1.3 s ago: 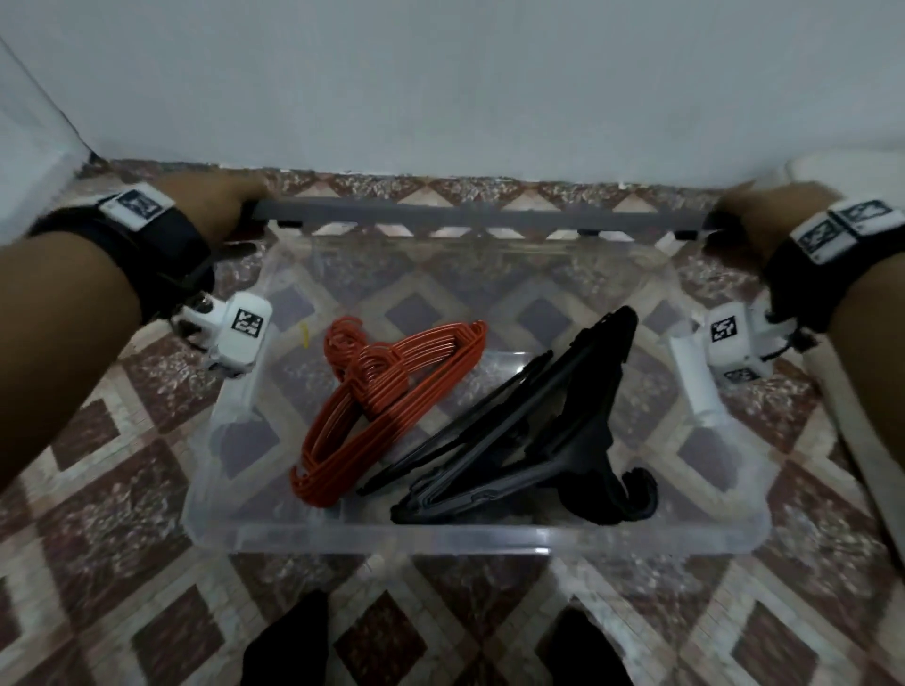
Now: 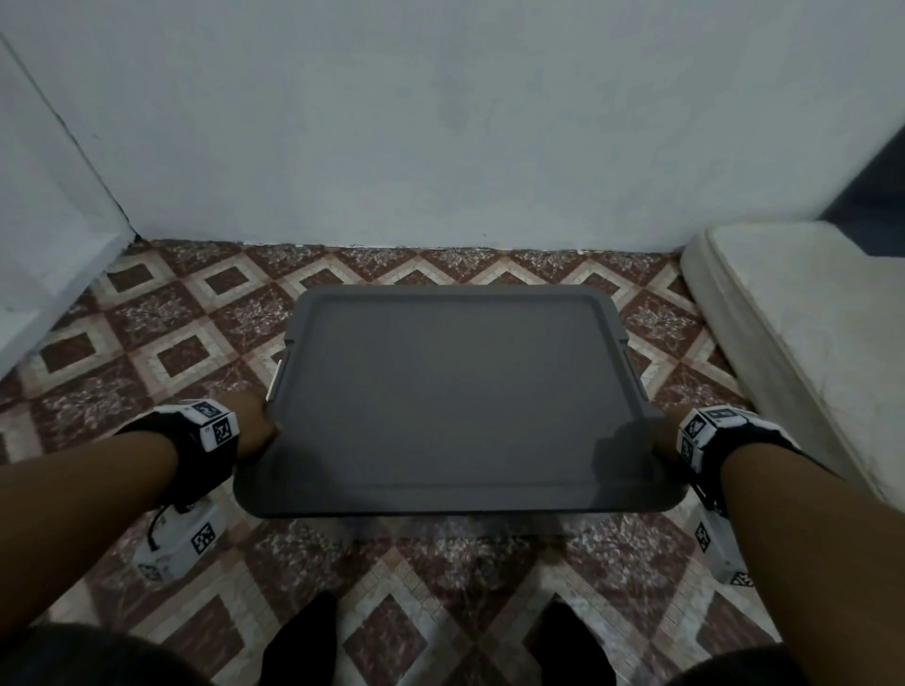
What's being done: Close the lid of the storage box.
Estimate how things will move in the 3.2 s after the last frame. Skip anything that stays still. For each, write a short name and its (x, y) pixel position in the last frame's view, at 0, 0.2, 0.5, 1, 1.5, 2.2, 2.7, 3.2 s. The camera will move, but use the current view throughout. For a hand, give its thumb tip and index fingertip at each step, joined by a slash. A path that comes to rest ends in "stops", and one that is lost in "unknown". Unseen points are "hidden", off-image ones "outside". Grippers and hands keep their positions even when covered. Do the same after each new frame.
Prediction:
left hand: (279, 422)/(257, 431) (287, 410)/(261, 411) (301, 363)/(275, 379) (305, 379)/(273, 399) (299, 380)/(265, 391) (297, 378)/(266, 388) (296, 379)/(267, 388) (300, 373)/(269, 381)
right hand: (654, 446)/(658, 433) (651, 435)/(654, 423) (621, 381)/(648, 383) (620, 394)/(658, 398) (622, 390)/(653, 392) (620, 380)/(634, 384) (632, 379)/(649, 381) (638, 384)/(651, 383)

